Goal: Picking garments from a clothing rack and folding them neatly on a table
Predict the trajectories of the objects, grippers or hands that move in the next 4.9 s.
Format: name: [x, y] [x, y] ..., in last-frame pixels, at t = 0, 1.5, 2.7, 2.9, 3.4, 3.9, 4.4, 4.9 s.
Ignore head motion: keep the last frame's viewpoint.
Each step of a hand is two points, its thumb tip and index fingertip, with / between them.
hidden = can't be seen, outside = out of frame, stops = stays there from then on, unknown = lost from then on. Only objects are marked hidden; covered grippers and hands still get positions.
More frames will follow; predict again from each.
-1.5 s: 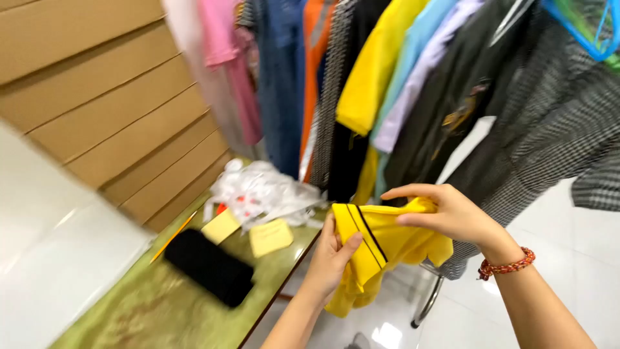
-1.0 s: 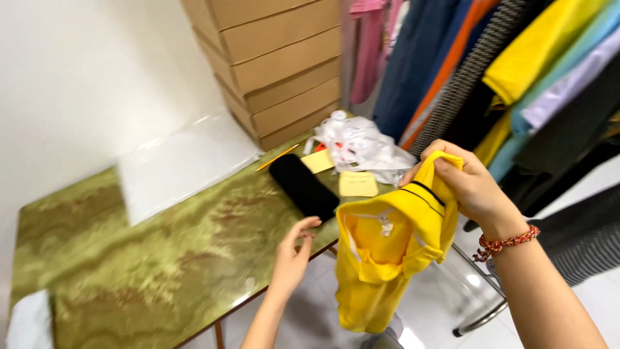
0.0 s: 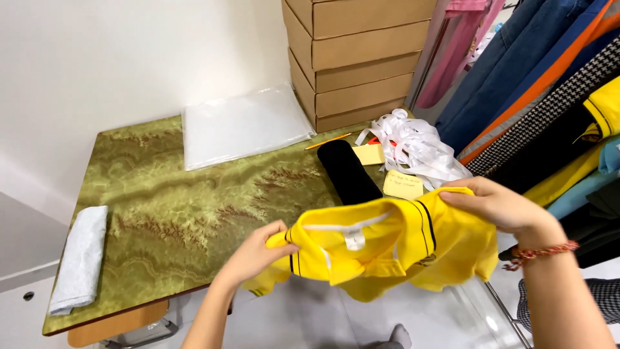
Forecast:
yellow polo shirt with black trim: [378, 247] [348, 273] [357, 238] [363, 244] [380, 241] [386, 240] [333, 237] [246, 256]
left hand: [297, 245]/[280, 246] [344, 221]/[352, 225] [353, 238]/[325, 212] [347, 241]/[328, 210] [335, 250]/[338, 238] [300, 237]/[303, 233] [229, 256]/[223, 261] [115, 316]/[115, 305]
right hand: [441, 197]/[425, 209] [345, 237]/[349, 236] [347, 198]/[360, 174] [360, 205]/[368, 181] [398, 205]/[387, 195] [416, 206]/[407, 199] [370, 196]/[362, 189] [280, 194]/[262, 174]

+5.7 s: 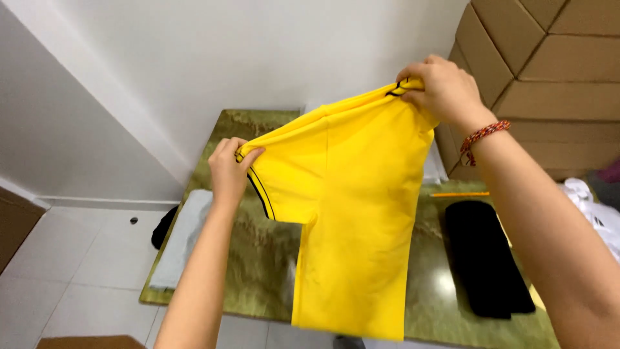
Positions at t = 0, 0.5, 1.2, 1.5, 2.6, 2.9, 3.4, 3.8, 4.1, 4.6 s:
yellow polo shirt with black trim: [354, 208] [351, 169] [351, 168] [354, 167] [355, 169] [352, 183] [352, 190] [351, 185] [348, 191] [345, 213]
left hand: [260, 149]/[248, 150] [294, 133]/[289, 135] [308, 154]/[303, 143] [328, 169]/[339, 146] [339, 145]/[341, 137] [341, 150]/[339, 155] [336, 153]/[334, 148] [336, 149]/[332, 143] [333, 165]/[331, 150] [315, 184]/[323, 180]
right hand: [403, 96]/[400, 81] [378, 118]/[375, 107] [316, 163]/[319, 145] [359, 140]/[361, 137] [386, 148]/[381, 136] [394, 168]/[380, 166] [382, 160]/[386, 162] [383, 156]/[390, 156] [368, 173]/[374, 158] [372, 186]/[377, 183]

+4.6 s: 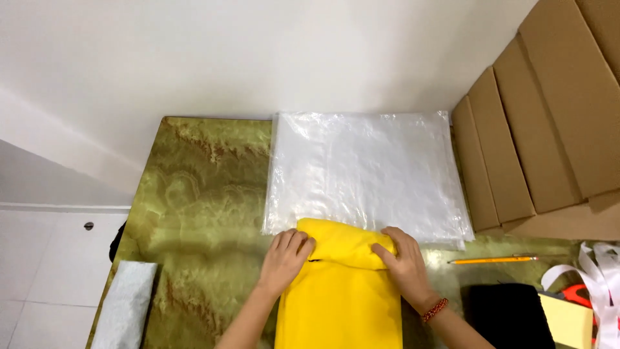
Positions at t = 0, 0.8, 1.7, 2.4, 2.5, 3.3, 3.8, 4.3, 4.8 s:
yellow polo shirt with black trim: [339, 289] [337, 324] [340, 324] [339, 319] [341, 319] [339, 338] outside outside outside
left hand: [298, 245]/[309, 242] [317, 274]/[315, 237] [318, 274]/[304, 237] [299, 260]/[306, 238] [294, 258]/[305, 246] [306, 291]/[302, 240] [289, 348]/[301, 332] outside/[308, 332] outside
right hand: [376, 247]/[381, 233] [363, 279]/[394, 254] [373, 257]/[386, 236] [388, 267]/[385, 244] [385, 269]/[383, 252] [369, 303]/[389, 256] [392, 336]/[397, 328] [398, 348]/[402, 338] outside

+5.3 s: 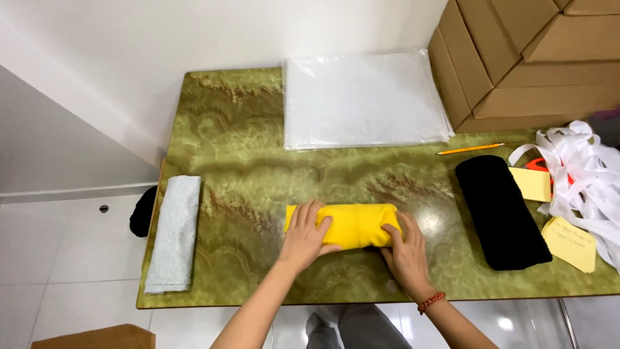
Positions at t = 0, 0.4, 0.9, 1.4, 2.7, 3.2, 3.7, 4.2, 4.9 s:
yellow polo shirt with black trim: [347, 226] [327, 227] [263, 221] [203, 222] hidden hidden hidden hidden hidden
left hand: [341, 248]/[326, 221] [337, 251]/[324, 206] [285, 257]/[260, 224] [243, 250]/[208, 227] outside unknown
right hand: [384, 248]/[386, 228] [382, 236]/[368, 222] [290, 233]/[274, 207] [245, 225]/[214, 207] outside unknown

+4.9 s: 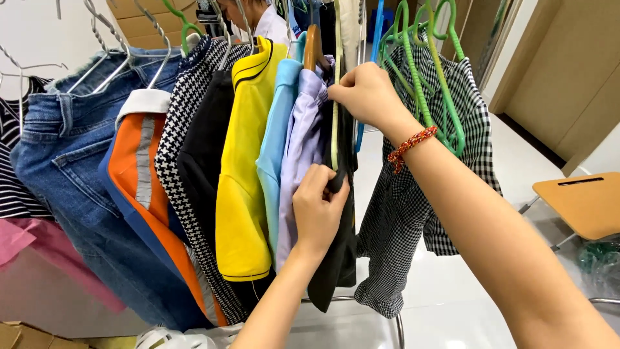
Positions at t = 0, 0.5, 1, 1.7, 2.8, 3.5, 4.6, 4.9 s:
dark gray printed T-shirt: [337, 218] [345, 233] [351, 258] [349, 337] outside outside outside outside
left hand: [343, 178]/[333, 190] [347, 163]/[340, 166] [343, 171]/[342, 178] [295, 326]/[267, 303] outside unknown
right hand: [335, 94]/[363, 93] [369, 40]/[344, 104] [359, 155]/[357, 148] [334, 316]/[319, 315] unknown

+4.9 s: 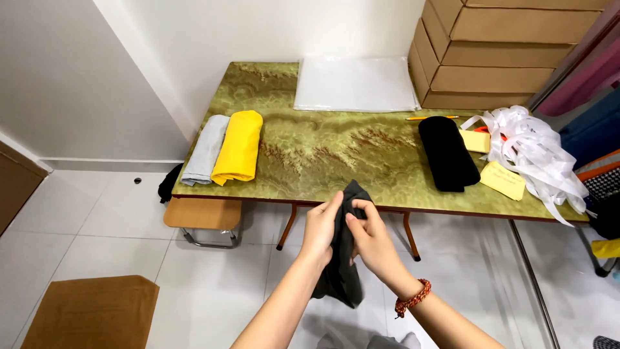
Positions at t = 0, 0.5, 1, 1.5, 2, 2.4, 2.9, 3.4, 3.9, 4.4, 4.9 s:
dark gray printed T-shirt: [343, 247] [344, 251] [357, 240] [344, 235] [345, 228] [347, 217] [354, 204] [365, 217] [386, 213] [392, 206] [419, 210]
left hand: [342, 196]/[347, 203] [347, 196]/[354, 202] [349, 184]/[360, 186] [344, 177]/[351, 176] [349, 165]/[358, 162] [342, 173]/[344, 161] [308, 182]/[314, 181] [334, 198]/[330, 184] [329, 222]/[337, 210] [279, 191]/[280, 187] [340, 259]/[355, 241]
right hand: [350, 218]/[349, 207] [363, 203]/[358, 193] [362, 188]/[375, 178] [362, 178]/[375, 178] [365, 153]/[363, 139] [353, 150]/[361, 144] [357, 135]/[371, 128] [352, 152]/[364, 141] [393, 152]/[412, 138] [444, 157]/[452, 146] [443, 141]/[456, 134]

